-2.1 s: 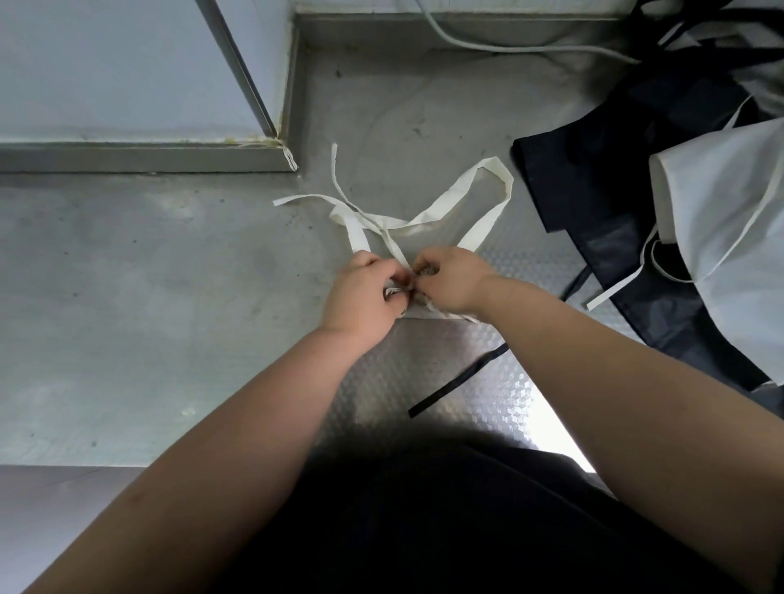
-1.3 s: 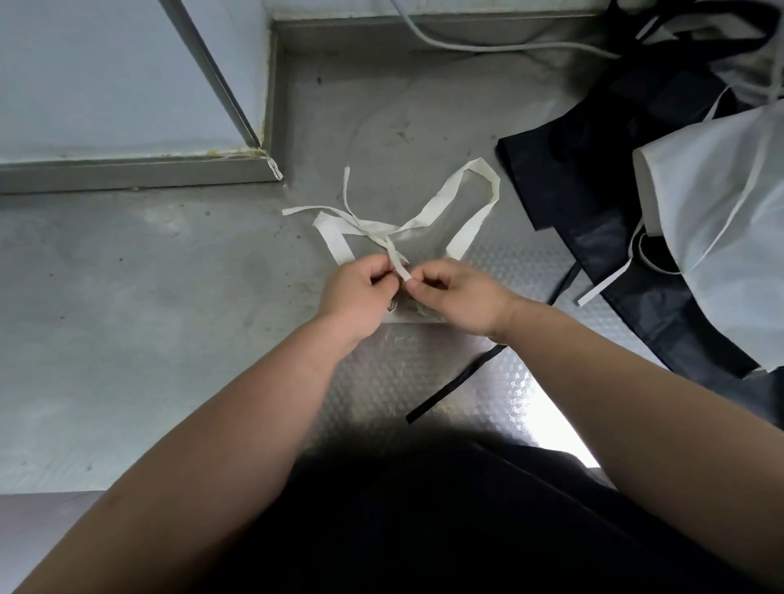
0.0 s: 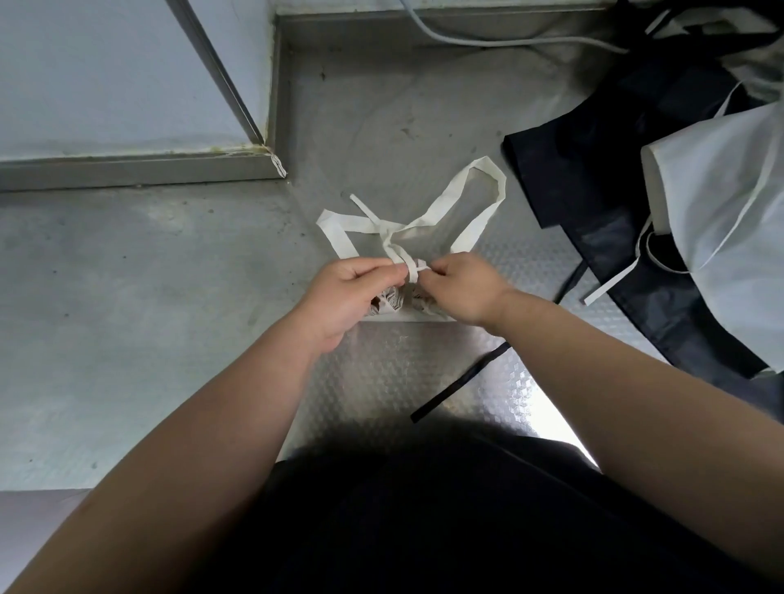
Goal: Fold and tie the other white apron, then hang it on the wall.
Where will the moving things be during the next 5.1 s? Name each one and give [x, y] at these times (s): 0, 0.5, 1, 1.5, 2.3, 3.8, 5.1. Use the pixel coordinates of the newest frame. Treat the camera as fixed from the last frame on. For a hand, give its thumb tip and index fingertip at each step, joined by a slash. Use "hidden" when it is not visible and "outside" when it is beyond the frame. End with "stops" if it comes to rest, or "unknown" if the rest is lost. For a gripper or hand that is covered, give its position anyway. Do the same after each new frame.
folded white apron: [408, 300] [410, 301] [416, 303] [419, 301] [430, 299] [406, 298] [413, 282]
left hand: [403, 269]/[411, 273] [411, 282]/[419, 275] [420, 290]/[421, 301] [444, 299]/[434, 291] [444, 278]/[432, 316] [344, 266]/[356, 285] [338, 254]/[349, 261]
right hand: [414, 269]/[433, 295] [414, 258]/[411, 274] [436, 268]/[437, 262] [438, 292]/[437, 276] [513, 261]/[519, 249] [443, 280]/[461, 305] [488, 326]/[476, 278]

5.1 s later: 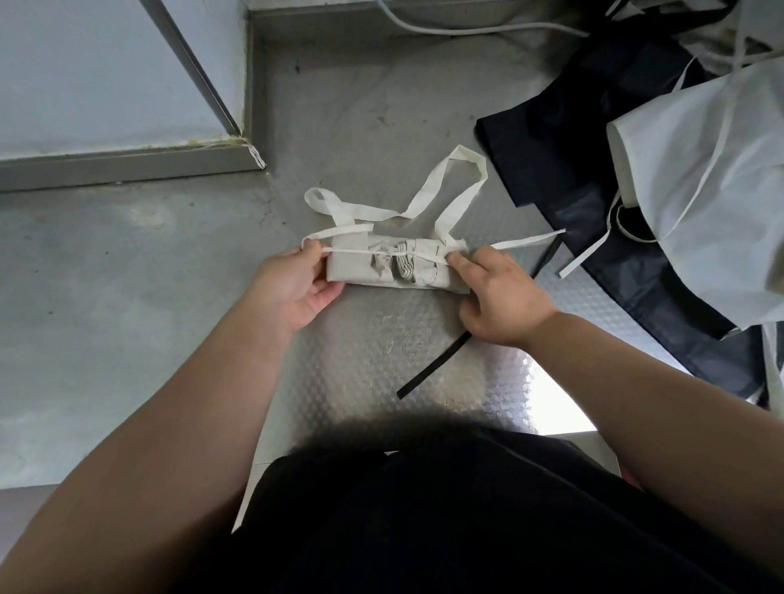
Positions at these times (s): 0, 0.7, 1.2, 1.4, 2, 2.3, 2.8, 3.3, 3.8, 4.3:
folded white apron: [394, 263] [394, 238] [400, 262] [406, 260] [409, 256] [402, 250] [404, 244] [403, 241] stops
left hand: [320, 240]/[330, 245] [323, 220]/[337, 230] [392, 258]/[333, 244] [392, 256]/[354, 229] [398, 265]/[395, 267] [394, 254]/[388, 264] [390, 228]/[375, 248] [396, 217]/[396, 223] [386, 224]/[403, 192] [384, 210]/[401, 231]
right hand: [468, 302]/[456, 258] [449, 232]/[446, 239] [432, 254]/[446, 275] [417, 258]/[452, 280] [415, 254]/[438, 290] [403, 231]/[431, 278] [418, 243]/[432, 268] [411, 222]/[408, 238] [396, 214]/[399, 245] [380, 223]/[394, 251]

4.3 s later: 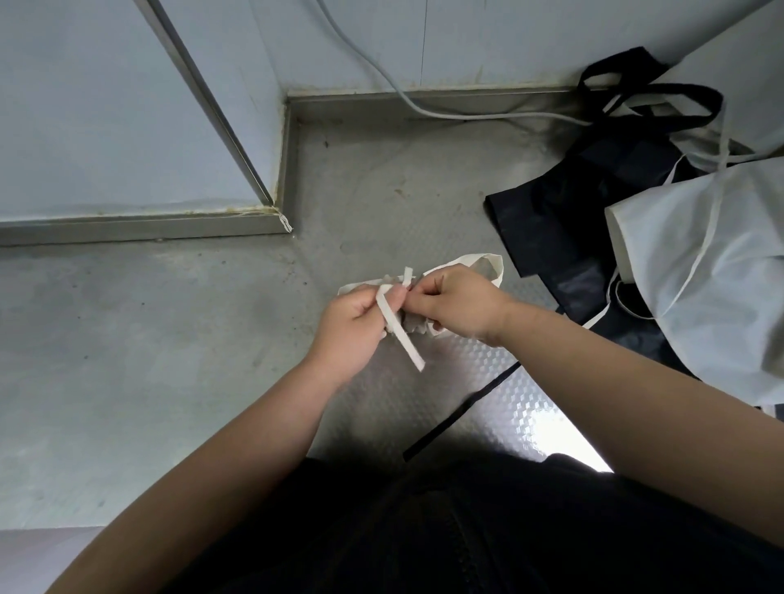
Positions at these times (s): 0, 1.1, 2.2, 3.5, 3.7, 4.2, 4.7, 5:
folded white apron: [408, 314] [402, 309] [398, 286] [386, 290] [391, 301] [393, 309] [392, 313] [392, 316]
left hand: [398, 285]/[413, 306] [399, 275]/[419, 279] [371, 277]/[381, 275] [347, 267]/[362, 274] [381, 269]/[390, 281] [394, 276]/[395, 306] [392, 286]/[393, 300] [382, 289]/[382, 311]
right hand: [394, 296]/[405, 322] [401, 305]/[409, 316] [432, 258]/[429, 266] [407, 268]/[411, 282] [394, 266]/[397, 283] [389, 271]/[394, 285] [385, 277]/[385, 291] [377, 274]/[384, 291]

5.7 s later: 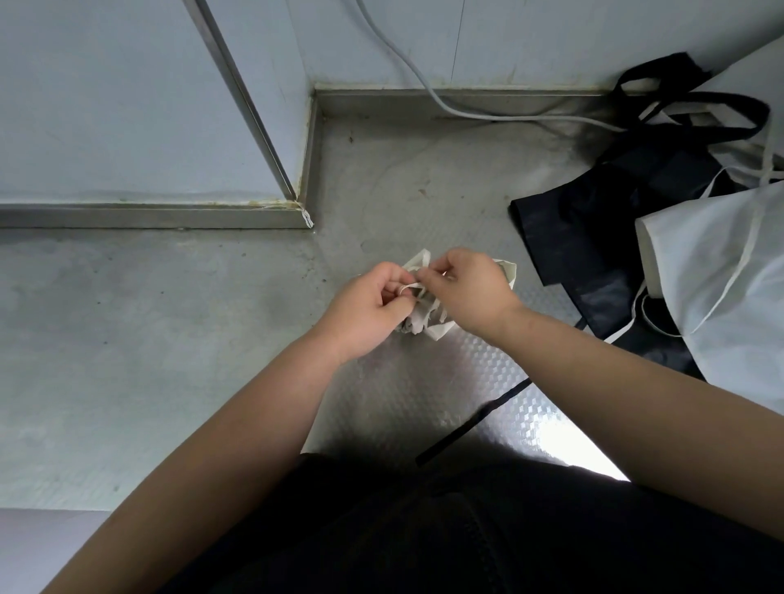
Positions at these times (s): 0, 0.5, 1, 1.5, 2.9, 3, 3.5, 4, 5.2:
folded white apron: [419, 309] [415, 314] [415, 311] [424, 312] [404, 292] [399, 290] [385, 261] [360, 310] [121, 371]
left hand: [409, 293]/[418, 284] [409, 281]/[413, 287] [396, 286]/[405, 280] [421, 289]/[415, 291] [365, 290]/[359, 279] [398, 314]/[368, 249] [347, 253]/[361, 256] [385, 340]/[385, 318] unknown
right hand: [419, 261]/[425, 273] [415, 280]/[421, 297] [415, 279]/[412, 299] [416, 277]/[411, 301] [417, 264]/[425, 289] [406, 257]/[415, 284] [354, 322]/[388, 248] [375, 311]/[378, 326] unknown

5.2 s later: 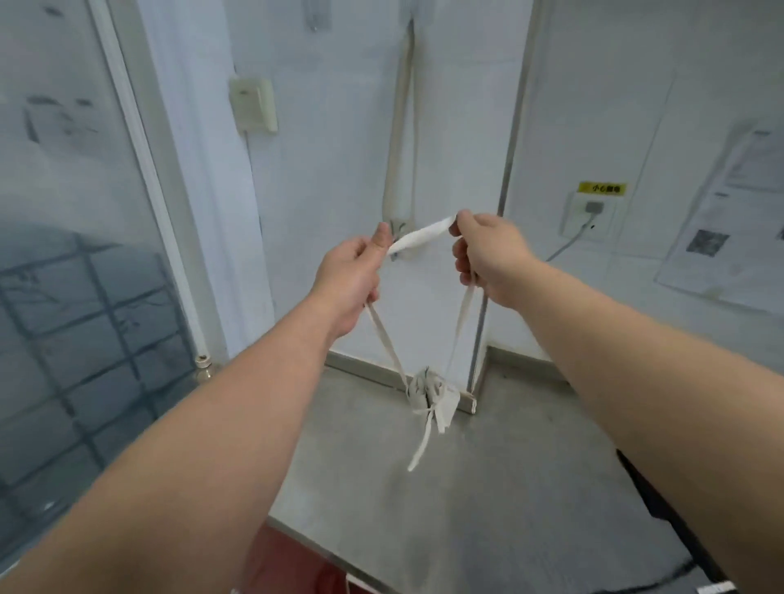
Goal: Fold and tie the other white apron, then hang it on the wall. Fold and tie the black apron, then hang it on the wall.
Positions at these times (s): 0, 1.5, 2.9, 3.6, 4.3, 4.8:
folded white apron: [432, 398] [303, 199] hidden hidden hidden hidden
black apron: [668, 514] [668, 514] [668, 514] [697, 535] [672, 545] [665, 568]
left hand: [386, 223]/[384, 253] [299, 75]/[298, 83] outside [713, 505]/[696, 438] [611, 433]/[600, 426] [689, 550]/[666, 483]
right hand: [461, 218]/[453, 236] [330, 74]/[335, 94] outside [741, 512]/[753, 470] outside/[780, 489] [741, 520]/[712, 476]

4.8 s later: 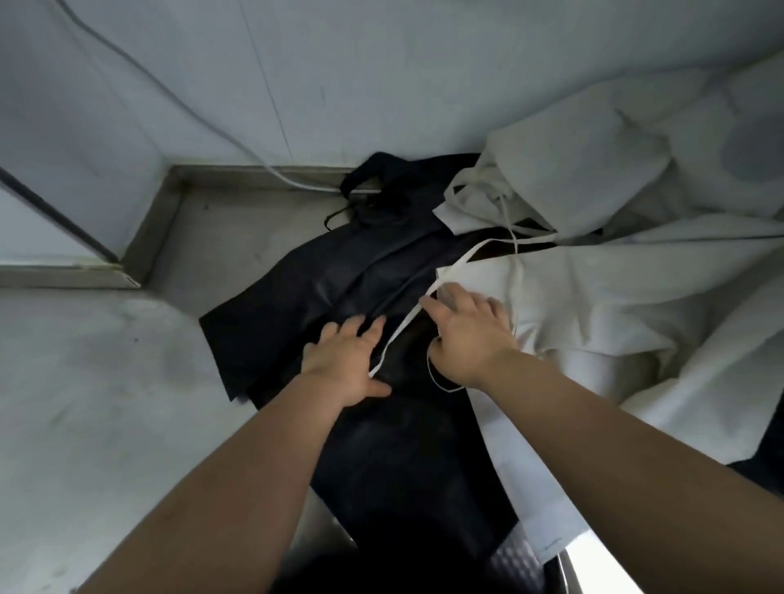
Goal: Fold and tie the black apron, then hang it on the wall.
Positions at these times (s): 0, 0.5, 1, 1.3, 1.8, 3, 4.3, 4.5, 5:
black apron: [380, 398] [323, 384] [254, 388] [255, 397] [231, 446] [181, 467] [249, 484] [284, 468] [291, 477]
loose white apron: [612, 349] [604, 357] [571, 375] stops
black apron: hidden hidden hidden hidden hidden [308, 324] [364, 326] [464, 314] [434, 320]
left hand: [389, 384]/[382, 309] [250, 336]/[250, 333] [222, 323]/[224, 288] [215, 321]/[191, 258] [141, 357]/[186, 361] [170, 321]/[178, 277] [260, 358]/[258, 340] [301, 338]/[295, 319] [285, 335]/[295, 303]
right hand: [433, 340]/[419, 290] [458, 337]/[444, 296] [332, 322]/[341, 303] [274, 313]/[284, 275] [254, 304]/[229, 273] [199, 349]/[201, 359] [348, 342]/[351, 307] [461, 319]/[453, 276] [381, 314]/[382, 308]

